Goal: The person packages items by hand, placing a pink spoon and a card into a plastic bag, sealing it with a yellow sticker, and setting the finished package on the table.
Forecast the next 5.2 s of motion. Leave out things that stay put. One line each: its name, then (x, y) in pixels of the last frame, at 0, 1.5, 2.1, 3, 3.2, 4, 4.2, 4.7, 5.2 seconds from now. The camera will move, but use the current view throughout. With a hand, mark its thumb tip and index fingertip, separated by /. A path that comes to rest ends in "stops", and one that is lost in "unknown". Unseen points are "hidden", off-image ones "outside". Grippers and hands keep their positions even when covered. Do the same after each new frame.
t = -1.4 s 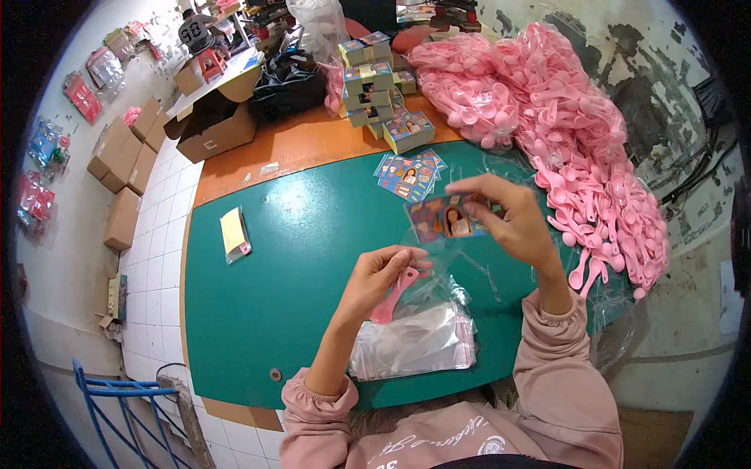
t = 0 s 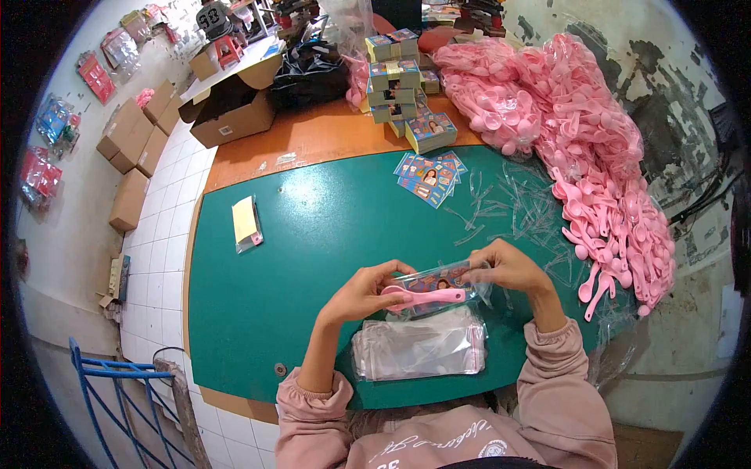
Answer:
clear plastic bag: (437, 291) (432, 252) (431, 255) (431, 260) (431, 259) (422, 258) (351, 239) (304, 233) (304, 233)
pink plastic spoon: (422, 297) hidden (438, 278) (447, 284) (447, 284) (436, 285) (365, 260) (317, 252) (317, 252)
picture card with yellow back: (437, 284) (432, 246) (431, 246) (430, 253) (430, 254) (423, 253) (349, 233) (302, 228) (302, 228)
clear plastic bag: hidden hidden hidden hidden hidden (447, 302) (447, 302) (454, 302) (434, 294)
left hand: (408, 299)/(414, 275) (413, 293)/(402, 263) (415, 288)/(420, 270) (425, 297)/(418, 289) (425, 294)/(418, 290) (404, 282)/(402, 257) (333, 260)/(328, 240) (447, 298)/(434, 275) (432, 288)/(424, 277)
right hand: (464, 286)/(467, 281) (427, 307)/(431, 299) (556, 194)/(557, 180) (455, 290)/(456, 285) (452, 281)/(455, 281) (467, 270)/(465, 250) (555, 213)/(559, 201) (558, 208)/(567, 194) (536, 221)/(543, 212)

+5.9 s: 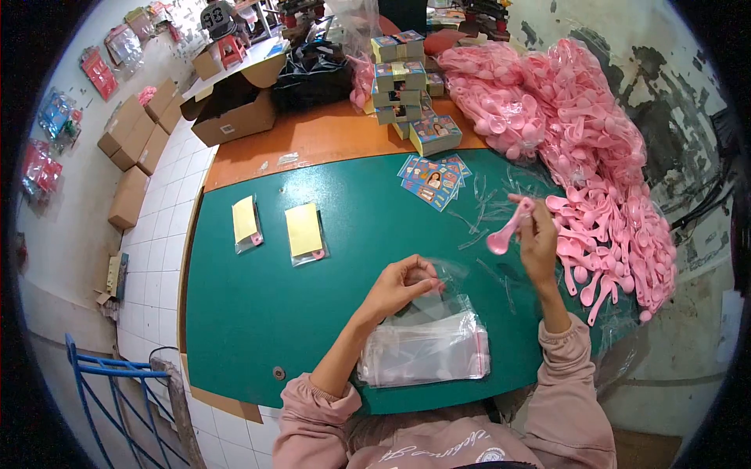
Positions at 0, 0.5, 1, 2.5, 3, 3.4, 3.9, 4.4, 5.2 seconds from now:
clear plastic bag: (432, 290) (432, 289) (435, 280) (404, 245) (428, 271) stops
pink plastic spoon: (509, 227) (463, 259) (443, 272) (393, 262) (410, 276) (409, 281) (411, 281) (414, 279) (412, 274)
picture card with yellow back: hidden hidden (433, 181) (437, 179) (468, 237) (467, 241) (467, 239) (473, 251) (469, 249)
left hand: (436, 284)/(435, 272) (438, 286)/(437, 266) (427, 280)/(438, 286) (377, 221)/(406, 218) (427, 239)/(439, 252) (430, 243)/(439, 256) (432, 242)/(442, 258) (434, 246)/(434, 259) (429, 238)/(434, 249)
right hand: (521, 209)/(516, 207) (483, 237)/(488, 223) (471, 244)/(465, 232) (450, 178)/(451, 162) (491, 220)/(473, 203) (489, 225)/(474, 211) (489, 229)/(475, 215) (498, 244)/(476, 231) (496, 236)/(477, 225)

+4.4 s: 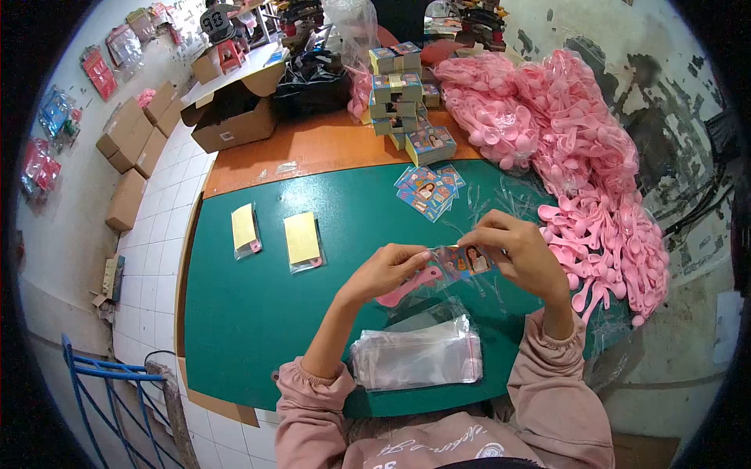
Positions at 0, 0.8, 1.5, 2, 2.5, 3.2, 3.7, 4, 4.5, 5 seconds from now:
clear plastic bag: (422, 281) (420, 277) (426, 270) (431, 268) (446, 273) (450, 279) (449, 250) (433, 244) (433, 248) (425, 259)
pink plastic spoon: (408, 286) (406, 282) (414, 283) (418, 285) (433, 287) (442, 290) (445, 257) (441, 264) (436, 274) (431, 284)
picture card with yellow back: (465, 260) (461, 258) (455, 246) (466, 246) (459, 267) (450, 268) (444, 241) (436, 233) (434, 240) (428, 250)
left hand: (428, 255)/(428, 267) (423, 247)/(428, 257) (422, 243)/(435, 255) (428, 244)/(440, 254) (443, 264)/(447, 262) (424, 279)/(432, 241) (408, 259)/(402, 228) (410, 283)/(404, 261) (413, 295)/(405, 256) (407, 284)/(427, 277)
right hand: (489, 253)/(468, 241) (487, 246)/(469, 235) (485, 242)/(470, 229) (498, 238)/(478, 226) (474, 261)/(468, 247) (464, 265)/(472, 257) (467, 244)/(468, 235) (439, 298)/(432, 277) (422, 306)/(426, 297) (516, 251)/(517, 238)

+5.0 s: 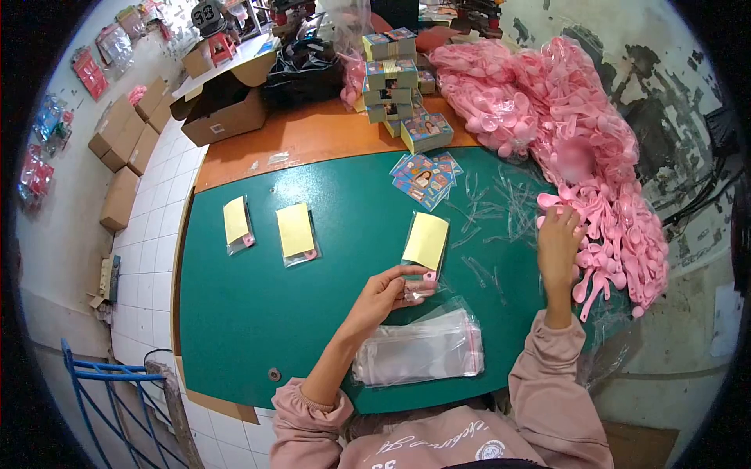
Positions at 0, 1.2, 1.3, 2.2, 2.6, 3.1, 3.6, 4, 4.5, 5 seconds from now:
clear plastic bag: (424, 250) (429, 253) (427, 253) (305, 249) stops
pink plastic spoon: (429, 276) (442, 279) (441, 279) (300, 278) stops
picture card with yellow back: (426, 240) (429, 246) (427, 246) (307, 244) stops
clear plastic bag: hidden hidden hidden (447, 325) (427, 306) (428, 311) (441, 313) (411, 312) (402, 277) (413, 306)
pink plastic spoon: hidden hidden hidden (570, 263) (494, 280) (479, 286) (456, 301) (393, 326) (387, 308) (396, 318)
picture card with yellow back: hidden hidden hidden (425, 181) (425, 181) (425, 181) (425, 181) (425, 181) (418, 180) (454, 288)
left hand: (405, 276)/(425, 268) (418, 274)/(408, 271) (417, 275)/(410, 270) (440, 320)/(436, 303) (435, 308)/(433, 299) (436, 303)/(430, 280) (441, 301)/(447, 285) (414, 272)/(433, 276) (389, 257)/(407, 257) (426, 280)/(431, 280)
right hand: (517, 241)/(517, 227) (448, 271)/(453, 264) (447, 272)/(451, 262) (578, 267)/(581, 259) (520, 269)/(532, 251) (503, 275)/(516, 260) (474, 280)/(490, 258) (437, 292)/(423, 275) (444, 183)/(440, 168) (459, 270)/(439, 259)

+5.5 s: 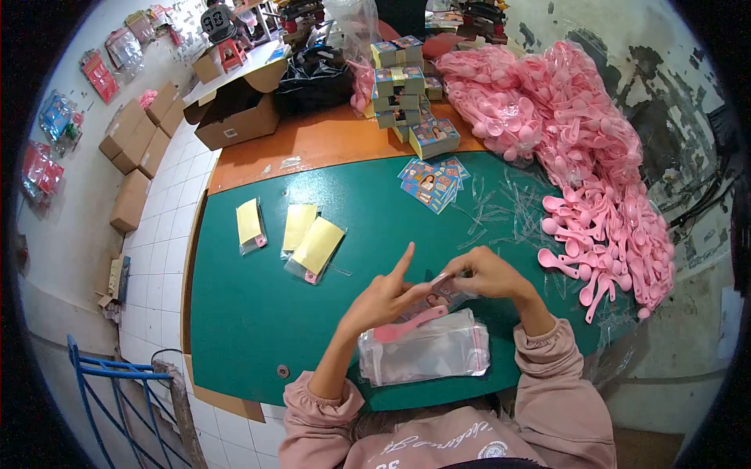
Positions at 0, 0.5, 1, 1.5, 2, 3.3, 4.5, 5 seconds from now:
clear plastic bag: (420, 312) (440, 274) (418, 245) (421, 248) (411, 250) (414, 253) (315, 250) (315, 250)
pink plastic spoon: (410, 325) (433, 280) (430, 275) (428, 271) (426, 267) (433, 274) (311, 276) (311, 276)
picture card with yellow back: (432, 293) (428, 265) (421, 234) (420, 239) (407, 237) (413, 246) (318, 244) (318, 244)
pink plastic spoon: hidden hidden hidden hidden hidden hidden (493, 235) (479, 245)
left hand: (426, 291)/(410, 246) (396, 279)/(389, 245) (406, 281)/(395, 253) (408, 280)/(407, 254) (400, 279)/(423, 262) (407, 276)/(403, 264) (452, 321)/(448, 309) (446, 316)/(445, 308)
right hand: (448, 285)/(441, 278) (456, 263)/(458, 259) (425, 295)/(422, 276) (418, 302)/(420, 293) (487, 244)/(488, 226) (437, 269)/(434, 246) (517, 222)/(517, 212) (500, 232)/(499, 221)

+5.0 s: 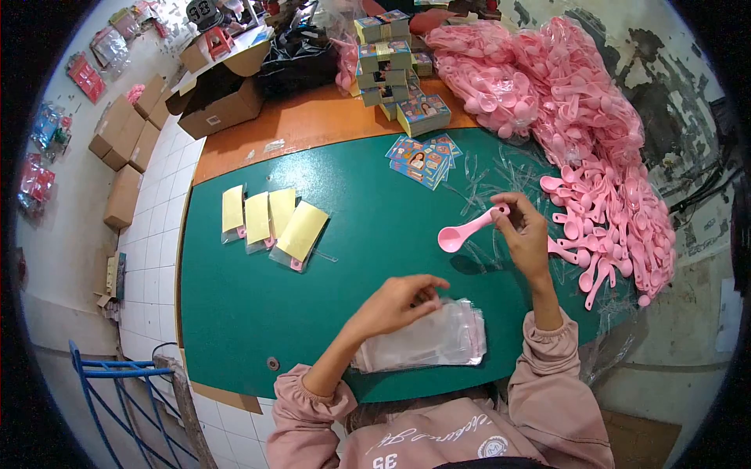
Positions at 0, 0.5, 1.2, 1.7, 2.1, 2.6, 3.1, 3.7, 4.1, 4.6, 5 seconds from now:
clear plastic bag: (420, 319) (415, 280) (424, 272) (417, 257) (401, 236) (400, 244) (400, 247) (420, 269) (433, 248) (410, 240) (408, 239)
pink plastic spoon: (472, 227) (459, 239) (436, 263) (400, 273) (383, 262) (383, 251) (387, 254) (407, 277) (415, 257) (427, 256) hidden
picture card with yellow back: (418, 162) (418, 162) (418, 162) (418, 162) (415, 161) (436, 182) (447, 188) (435, 253) (423, 238) (406, 223) (406, 229)
left hand: (438, 304)/(436, 295) (412, 263)/(406, 247) (420, 258)/(416, 236) (412, 233)/(428, 239) (382, 218)/(400, 221) (388, 205)/(403, 209) (397, 208)/(411, 214) (419, 249)/(415, 210) (390, 257)/(395, 236) (389, 265)/(385, 241) (395, 275)/(391, 249)
right hand: (494, 213)/(494, 202) (485, 221)/(485, 209) (457, 239)/(460, 222) (468, 214)/(443, 217) (428, 156)/(432, 142) (456, 168)/(442, 154) (470, 177)/(456, 161) (440, 245)/(443, 236) (448, 239)/(455, 240) (427, 286)/(413, 250) (415, 301)/(414, 281)

